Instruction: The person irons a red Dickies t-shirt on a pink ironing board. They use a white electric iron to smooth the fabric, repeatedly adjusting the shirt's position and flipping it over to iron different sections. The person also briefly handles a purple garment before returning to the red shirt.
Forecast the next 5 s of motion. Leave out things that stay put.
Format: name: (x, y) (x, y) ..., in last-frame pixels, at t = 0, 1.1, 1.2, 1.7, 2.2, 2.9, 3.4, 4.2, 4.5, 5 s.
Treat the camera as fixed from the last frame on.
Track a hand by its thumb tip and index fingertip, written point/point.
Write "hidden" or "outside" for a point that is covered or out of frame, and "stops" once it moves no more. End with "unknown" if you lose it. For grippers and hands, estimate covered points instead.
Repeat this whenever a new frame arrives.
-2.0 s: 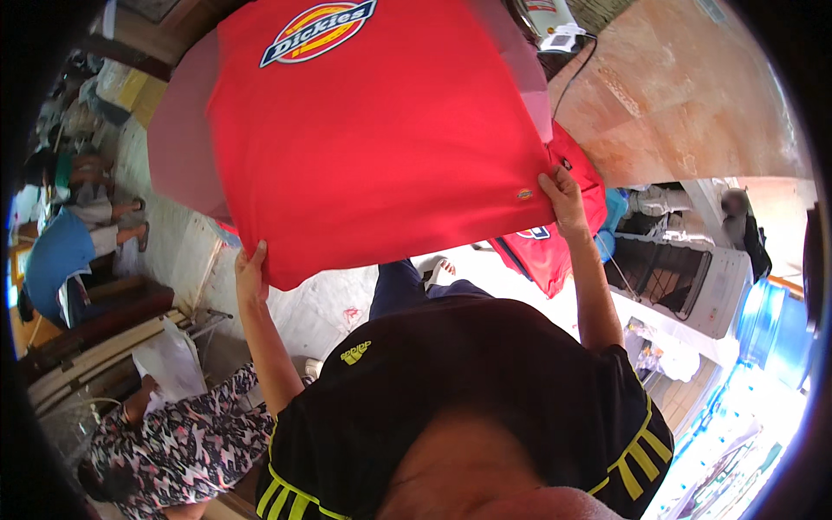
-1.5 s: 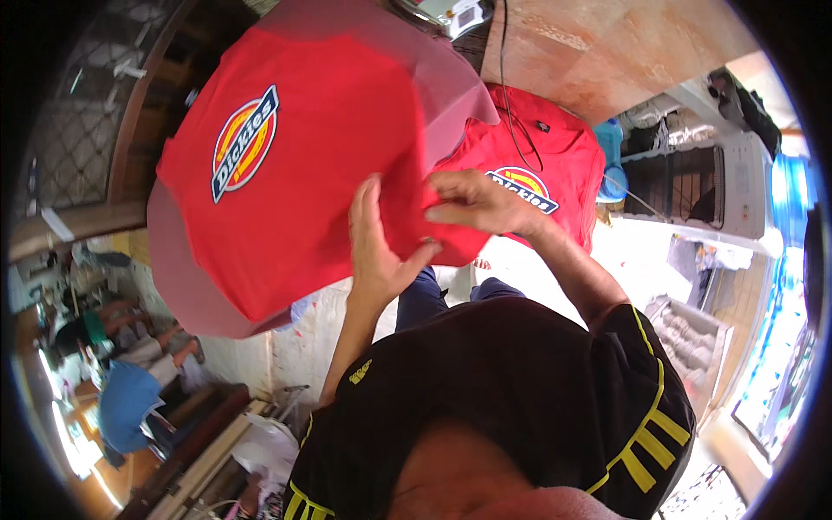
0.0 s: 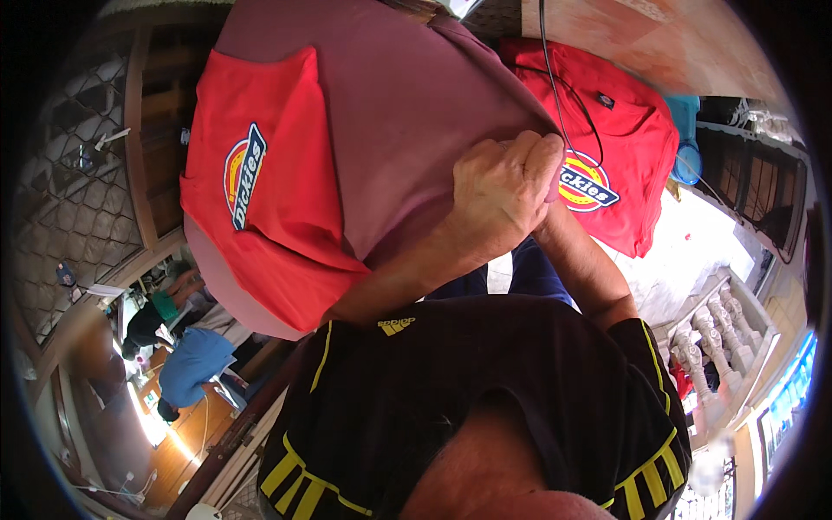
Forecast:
pink ironing board cover cloth: (397, 136) (407, 106) (408, 98) (454, 110) (299, 129) (321, 98) (315, 83) (422, 115) (385, 79) (410, 95)
navy blue cloth: hidden hidden hidden hidden (413, 143) (413, 143) (436, 151) hidden hidden hidden
left hand: (544, 184)/(556, 145) (483, 164)/(454, 99) (475, 169)/(459, 115) (470, 198)/(463, 159) (278, 155)/(273, 143) (357, 24)/(367, 17) (365, 19)/(374, 3) (442, 130)/(419, 73) (459, 152)/(460, 97) (480, 176)/(455, 123)
right hand: (485, 157)/(469, 140) (590, 103)/(576, 79) (588, 103)/(577, 80) (603, 69)/(579, 38) outside (518, 65)/(513, 48) (517, 115)/(514, 120) (512, 144)/(510, 119) (558, 107)/(532, 94) (503, 59)/(499, 31)

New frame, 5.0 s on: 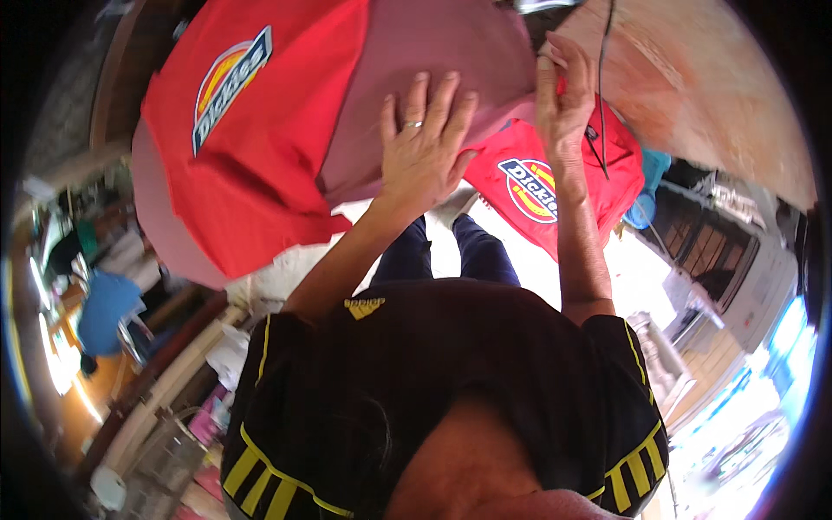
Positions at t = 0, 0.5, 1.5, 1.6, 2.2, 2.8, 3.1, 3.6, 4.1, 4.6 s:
red Dickies sleeveless shirt: (263, 127) (263, 127) (268, 196) (269, 185) (236, 149) (236, 149) (236, 149) (236, 149) (236, 149) (245, 148)
pink ironing board cover cloth: (429, 58) (405, 100) (395, 112) (396, 117) (353, 148) (194, 223) (190, 220) (189, 201) (199, 193) (158, 225)
left hand: (473, 153)/(477, 95) (436, 222)/(423, 183) (209, 266)/(204, 239) (195, 261)/(193, 237) (301, 212)/(305, 203) (266, 256)/(265, 250) (225, 255)/(231, 238) (167, 226)/(180, 209) (155, 214)/(159, 201) (201, 199)/(177, 191)
right hand: (542, 62)/(552, 39) (480, 58)/(485, 24) (444, 57)/(448, 16) (440, 58)/(445, 16) (437, 56)/(441, 14) (453, 46)/(455, 4) (486, 40)/outside (510, 37)/(532, 5) (503, 59)/(517, 24) (441, 62)/(451, 21)

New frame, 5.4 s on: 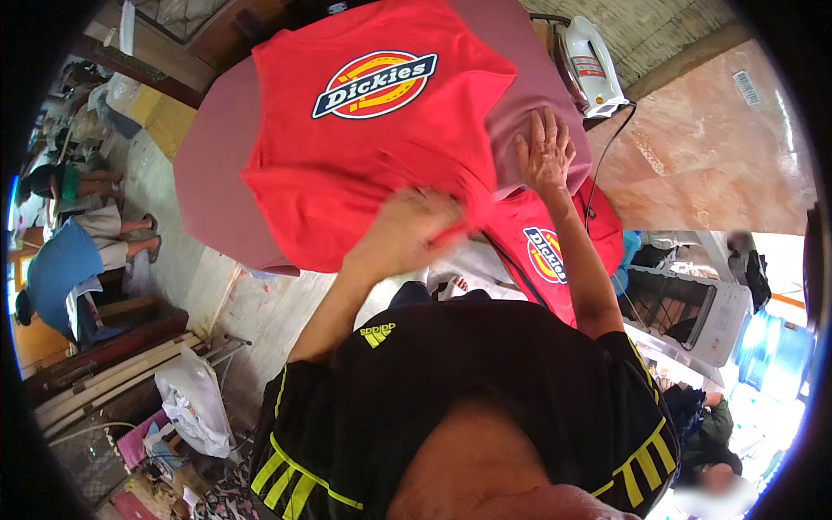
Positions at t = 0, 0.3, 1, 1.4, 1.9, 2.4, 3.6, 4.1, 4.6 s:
red Dickies sleeveless shirt: (377, 140) (393, 143) (390, 164) (403, 153) (398, 139) (400, 136) (401, 143) (404, 151) (404, 143)
left hand: (451, 237)/(456, 210) (412, 223)/(417, 200) (257, 222)/(256, 224) (262, 224)/(265, 227) (266, 217)/(269, 229) (267, 220)/(267, 216) (276, 219)/(273, 222) (280, 243)/(281, 245) (268, 185)/(260, 188)
right hand: (520, 137)/(536, 110) (528, 143)/(537, 114) (511, 191)/(522, 178) (563, 176)/(566, 164) (566, 146)/(564, 136) (552, 128)/(547, 134) (563, 155)/(562, 159) (572, 171)/(571, 177) (544, 91)/(544, 86)

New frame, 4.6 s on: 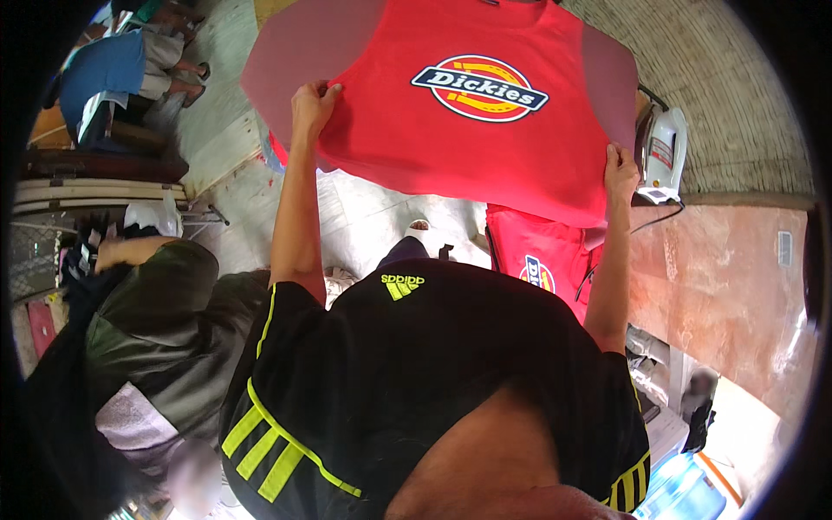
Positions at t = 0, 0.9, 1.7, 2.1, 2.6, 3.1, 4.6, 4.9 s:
red Dickies sleeveless shirt: (471, 117) (478, 106) (474, 98) (471, 106) stops
white electric iron: (662, 153) (662, 153) (662, 153) (653, 162) (669, 180) (589, 185) (496, 164) (431, 154)
left hand: (336, 85)/(326, 84) (408, 24)/(407, 7) (578, 185)/(599, 166) (582, 175)/(601, 147) (570, 137)/(592, 128) (563, 106)/(593, 98) (363, 90)/(339, 71) (339, 88)/(317, 89)
right hand: (611, 147)/(614, 143) (611, 157)/(615, 156) (608, 158)/(611, 152) (681, 154)/(682, 154) (686, 147)/(681, 160) (601, 176)/(611, 168) (487, 146)/(492, 138) (408, 134)/(428, 129)

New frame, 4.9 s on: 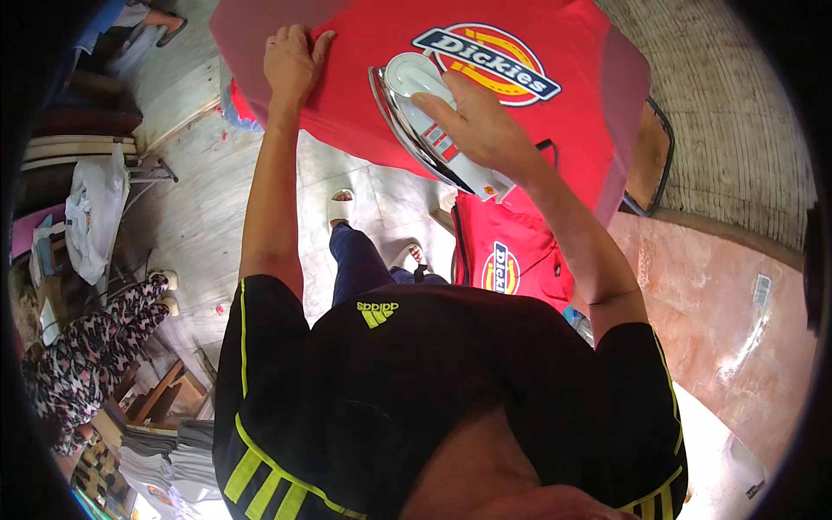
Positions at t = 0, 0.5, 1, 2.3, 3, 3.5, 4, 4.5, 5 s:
white electric iron: (435, 127) (375, 84) (358, 87) (351, 102) (401, 119) (573, 186) (620, 170) (622, 130) (663, 170)
left hand: (333, 34)/(306, 31) (323, 39)/(317, 35) (320, 43)/(317, 35) (305, 117)/(297, 103) (336, 52)/(337, 38) (514, 146)/(530, 112) (509, 145)/(525, 111) (494, 153)/(518, 117) (490, 160)/(514, 120)
right hand: (417, 100)/(436, 98) (362, 58)/(386, 64) (356, 62)/(378, 72) (351, 93)/(374, 90) (413, 121)/(436, 121) (590, 172)/(588, 185) (631, 155)/(624, 157) (637, 114)/(637, 116) (683, 155)/(677, 167)

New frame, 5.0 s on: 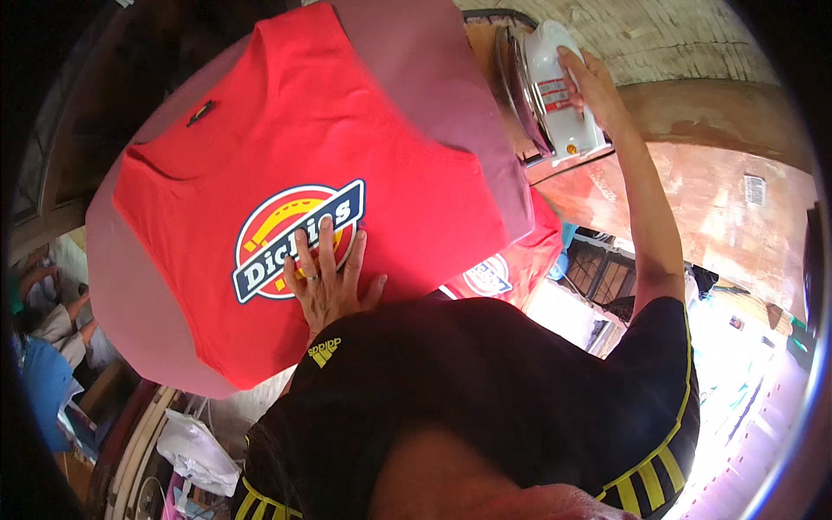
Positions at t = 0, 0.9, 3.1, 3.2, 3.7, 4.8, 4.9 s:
red Dickies sleeveless shirt: (306, 221) (306, 221) (304, 234) (308, 237) (321, 267) (317, 226) (317, 232)
left hand: (378, 276)/(359, 235) (394, 459)/(390, 443) (205, 340)/(208, 347) (203, 341)/(205, 342) (223, 362)/(212, 364) (186, 171)/(157, 163) (180, 176)/(154, 166)
right hand: (559, 49)/(563, 66) (560, 113)/(566, 89) (483, 181)/(490, 179) (485, 184)/(494, 178) (505, 218)/(511, 205) unknown

